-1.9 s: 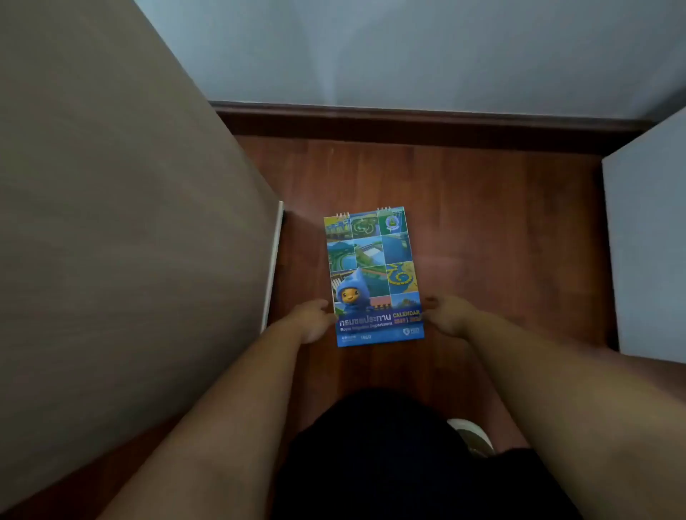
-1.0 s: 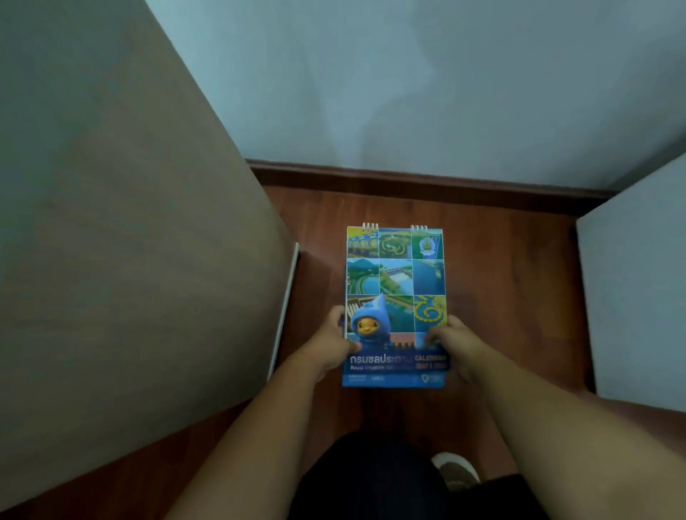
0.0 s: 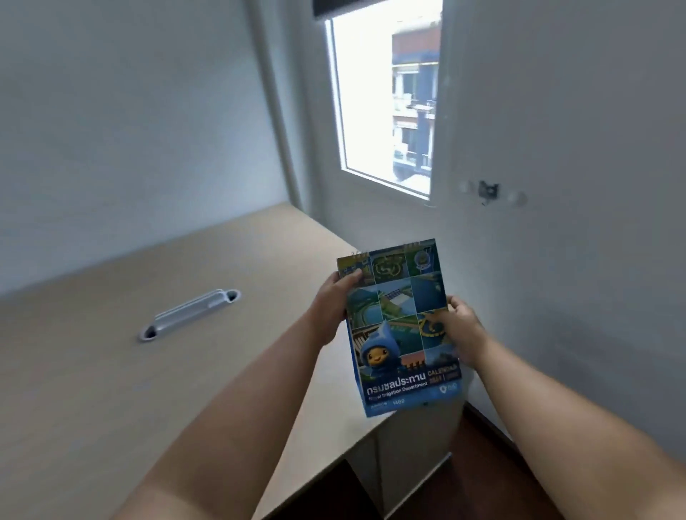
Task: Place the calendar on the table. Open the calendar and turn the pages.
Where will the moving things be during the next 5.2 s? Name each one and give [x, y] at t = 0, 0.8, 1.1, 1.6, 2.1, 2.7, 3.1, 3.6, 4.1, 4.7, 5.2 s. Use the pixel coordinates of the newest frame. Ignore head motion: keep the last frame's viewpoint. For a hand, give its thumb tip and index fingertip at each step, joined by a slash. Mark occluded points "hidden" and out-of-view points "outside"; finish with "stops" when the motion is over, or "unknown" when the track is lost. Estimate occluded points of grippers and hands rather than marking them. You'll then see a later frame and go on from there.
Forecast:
blue spiral-bound desk calendar: [400, 325] [171, 327] [181, 328] [180, 327] [182, 329] [181, 334] [162, 313] [143, 307] [174, 347] [176, 336] [175, 336]
left hand: [362, 272]/[366, 273] [132, 312]/[129, 308] [161, 365]/[155, 351] [173, 373]/[149, 362] [171, 374]/[144, 368] [165, 379]/[146, 376] [80, 321]/[106, 319] [54, 253]/[63, 266] [106, 329]/[99, 316] [126, 327]/[111, 319] [127, 326]/[110, 321]
right hand: [427, 318]/[428, 306] [193, 293]/[195, 289] [219, 336]/[226, 323] [220, 346]/[212, 319] [219, 349]/[225, 321] [223, 346]/[225, 326] [208, 268]/[200, 269] [156, 208]/[152, 212] [192, 257]/[198, 241] [192, 277]/[196, 277] [182, 266]/[191, 266]

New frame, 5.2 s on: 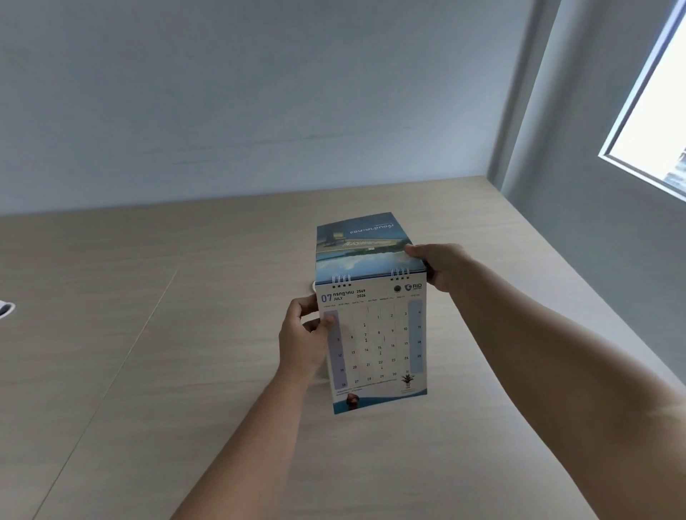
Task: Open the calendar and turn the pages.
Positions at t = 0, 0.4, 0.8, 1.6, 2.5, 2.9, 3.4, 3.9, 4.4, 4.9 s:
blue spiral-bound desk calendar: [374, 339] [373, 334] [375, 339] [376, 338] [374, 330] [378, 329] [379, 329] [394, 336] [374, 334] [371, 326]
left hand: [332, 308]/[321, 299] [329, 308]/[318, 295] [331, 315]/[320, 288] [333, 314]/[331, 285] [336, 309]/[319, 285] [339, 312]/[326, 290] [338, 314]/[328, 292] [322, 303]/[330, 292] [318, 283]/[317, 295] [321, 268]/[326, 292]
right hand: [398, 253]/[407, 256] [400, 255]/[411, 259] [405, 271]/[414, 272] [409, 266]/[408, 263] [420, 222]/[427, 221] [423, 217]/[430, 203] [421, 217]/[426, 218] [449, 252]/[450, 275] [422, 266]/[414, 286] [409, 256]/[411, 281]

